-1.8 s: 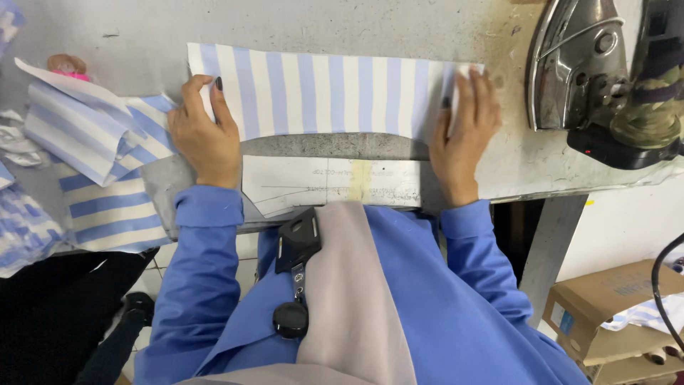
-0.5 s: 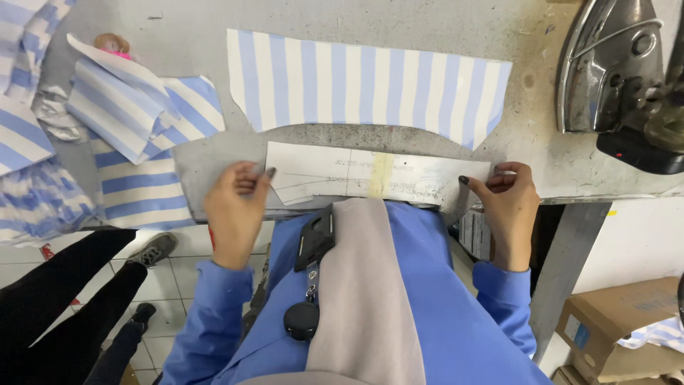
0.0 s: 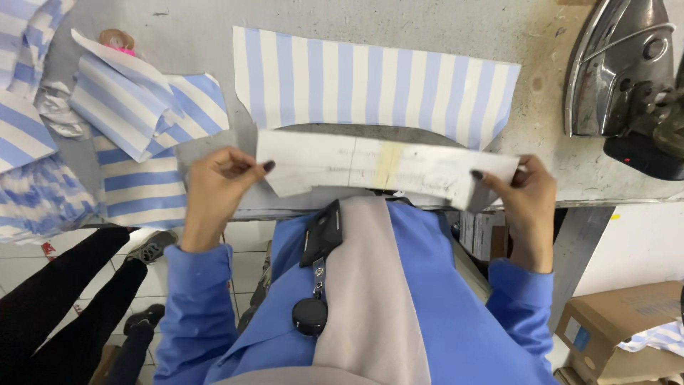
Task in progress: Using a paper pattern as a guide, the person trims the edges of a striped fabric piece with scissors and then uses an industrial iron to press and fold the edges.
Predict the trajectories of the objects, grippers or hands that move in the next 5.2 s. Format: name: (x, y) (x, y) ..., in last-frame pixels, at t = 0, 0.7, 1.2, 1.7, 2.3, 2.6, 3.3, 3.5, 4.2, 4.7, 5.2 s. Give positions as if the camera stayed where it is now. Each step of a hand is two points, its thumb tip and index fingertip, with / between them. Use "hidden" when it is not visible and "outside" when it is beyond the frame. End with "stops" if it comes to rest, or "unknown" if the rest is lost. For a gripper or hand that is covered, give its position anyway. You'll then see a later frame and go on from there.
white paper pattern: (385, 166) (381, 89) stops
left hand: (271, 166)/(258, 164) (256, 87)/(234, 72) (262, 82)/(237, 73) (261, 84)/(242, 75) (269, 79)/(243, 76) (269, 79)/(244, 77) (267, 78)/(243, 78) (266, 78)/(242, 76) (241, 75)/(237, 71) (244, 62)/(240, 70) (238, 57)/(234, 61)
right hand: (477, 173)/(502, 163) (494, 92)/(506, 105) (496, 93)/(504, 100) (503, 104)/(518, 113) (503, 107)/(521, 114) (503, 112)/(513, 122) (494, 110)/(510, 90) (493, 111)/(510, 89) (489, 111)/(512, 89) (421, 134)/(431, 101) (401, 136)/(403, 108)

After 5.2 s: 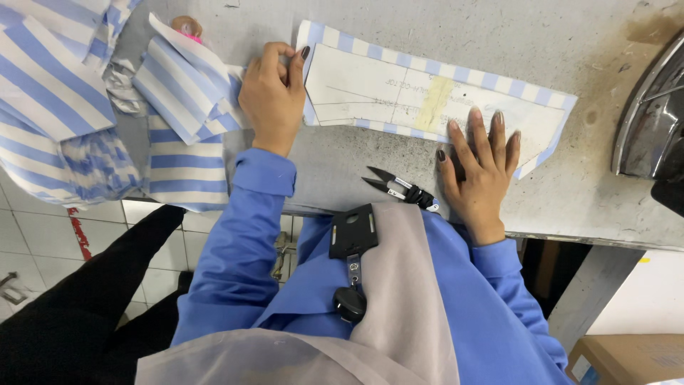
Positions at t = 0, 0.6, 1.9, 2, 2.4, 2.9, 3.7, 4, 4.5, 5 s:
black thread snips: (403, 189) (403, 189) (403, 189) (403, 189) (403, 189) (403, 189) (411, 188) (482, 216) (481, 201) (476, 186)
left hand: (295, 55)/(291, 58) (302, 83)/(289, 70) (324, 84)/(327, 64) (324, 84)/(328, 65) (322, 84)/(328, 64) (323, 84)/(323, 66) (328, 89)/(333, 73) (467, 157)/(489, 128) (481, 173)/(502, 160) (486, 165)/(498, 159)
right hand: (444, 152)/(451, 124) (445, 154)/(451, 123) (515, 156)/(544, 128) (515, 155)/(544, 127) (513, 154)/(545, 128) (503, 178)/(492, 156) (418, 205)/(416, 176) (485, 228)/(492, 199) (506, 191)/(478, 189) (501, 170)/(473, 191)

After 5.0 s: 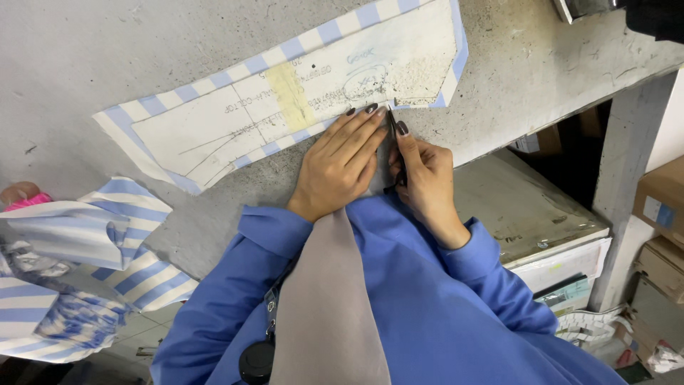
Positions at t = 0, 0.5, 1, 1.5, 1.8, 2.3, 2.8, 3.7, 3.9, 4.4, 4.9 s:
black thread snips: (398, 147) (396, 141) (395, 144) (297, 192) (269, 187) (272, 176) (269, 178) (262, 200) (281, 215) (336, 189) (336, 189)
left hand: (376, 144)/(385, 129) (375, 140)/(386, 127) (364, 153)/(376, 136) (227, 204)/(224, 183) (218, 207)/(215, 187) (215, 203)/(209, 180) (217, 203)/(214, 181) (219, 222)/(229, 203) (214, 227)/(230, 206) (201, 230)/(218, 210) (305, 165)/(303, 146)
right hand: (402, 129)/(391, 163) (400, 127)/(393, 161) (401, 134)/(394, 170) (286, 189)/(283, 215) (256, 190)/(258, 220) (259, 184)/(263, 209) (255, 178)/(262, 206) (251, 211)/(265, 239) (274, 235)/(286, 252) (357, 169)/(344, 168) (388, 116)/(376, 118)

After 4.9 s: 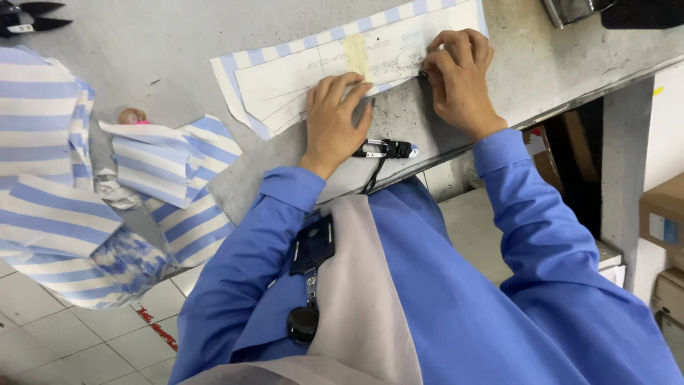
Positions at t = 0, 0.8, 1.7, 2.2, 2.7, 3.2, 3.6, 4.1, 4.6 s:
metal industrial steam iron: (593, 13) outside (455, 76) (493, 63) (439, 87) (467, 68) (430, 97) (423, 85) (391, 94)
left hand: (368, 104)/(369, 88) (394, 76)/(388, 75) (364, 105)/(351, 88) (350, 86)/(343, 86) (316, 88)/(316, 84) (323, 102)/(320, 104) (321, 101)/(317, 103) (305, 109)/(303, 108) (284, 110)/(279, 103)
right hand: (436, 71)/(429, 67) outside (431, 100)/(441, 67) (479, 74)/(487, 51) (404, 118)/(426, 87) (431, 79)/(451, 50) (397, 133)/(404, 107) (388, 117)/(402, 87) (348, 131)/(369, 103)

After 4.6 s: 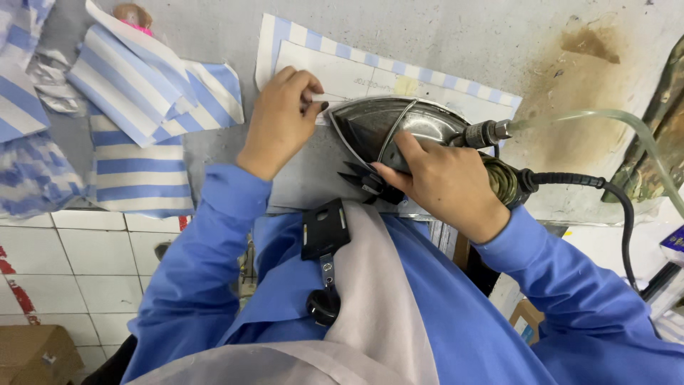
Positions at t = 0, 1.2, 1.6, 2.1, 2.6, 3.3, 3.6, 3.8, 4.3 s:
white paper pattern: (394, 86) (394, 86) (402, 97) (489, 62) (346, 189) (353, 187) stops
metal industrial steam iron: (414, 142) (527, 139) (606, 114) stops
blue and white striped fabric piece: (144, 86) (144, 86) (144, 86) (144, 86) (149, 76) (328, 163) (336, 127) (339, 128) (402, 97)
left hand: (317, 105)/(318, 97) (336, 113)/(316, 68) (305, 131)/(293, 102) (295, 133)/(282, 100) (133, 99)/(123, 95) (231, 128)/(225, 97) (254, 126)/(242, 112) (214, 99)/(207, 92) (269, 62)/(238, 24)
right hand: (377, 166)/(411, 153) (547, 126)/(560, 120) (439, 105)/(458, 83) (540, 58)/(539, 55) (372, 195)/(360, 159) (399, 209)/(400, 184) (439, 149)/(445, 143) (447, 144)/(450, 154) (514, 114)/(547, 86)

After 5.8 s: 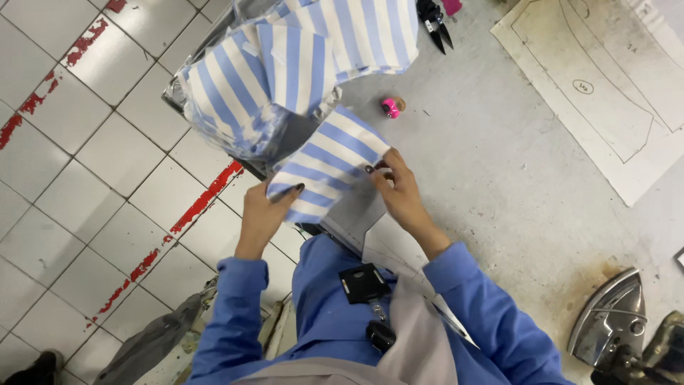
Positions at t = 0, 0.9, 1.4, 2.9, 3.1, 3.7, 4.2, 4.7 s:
blue and white striped fabric piece: (326, 166) (307, 158) stops
blue and white striped fabric piece: (296, 67) (370, 49) (534, 142) (594, 241) (549, 277) (485, 244) (489, 235) (490, 234)
left hand: (300, 191)/(292, 186) (364, 109)/(362, 106) (441, 154)/(428, 67) (511, 254)/(510, 248) (496, 230)/(495, 233) (434, 192)/(438, 186) (452, 172)/(452, 165) (453, 165)/(454, 161)
right hand: (373, 170)/(368, 152) (374, 85)/(361, 82) (538, 183)/(563, 140) (674, 286)/(674, 256) (615, 322)/(643, 298) (568, 302)/(553, 300) (565, 298)/(570, 305) (550, 303)/(577, 302)

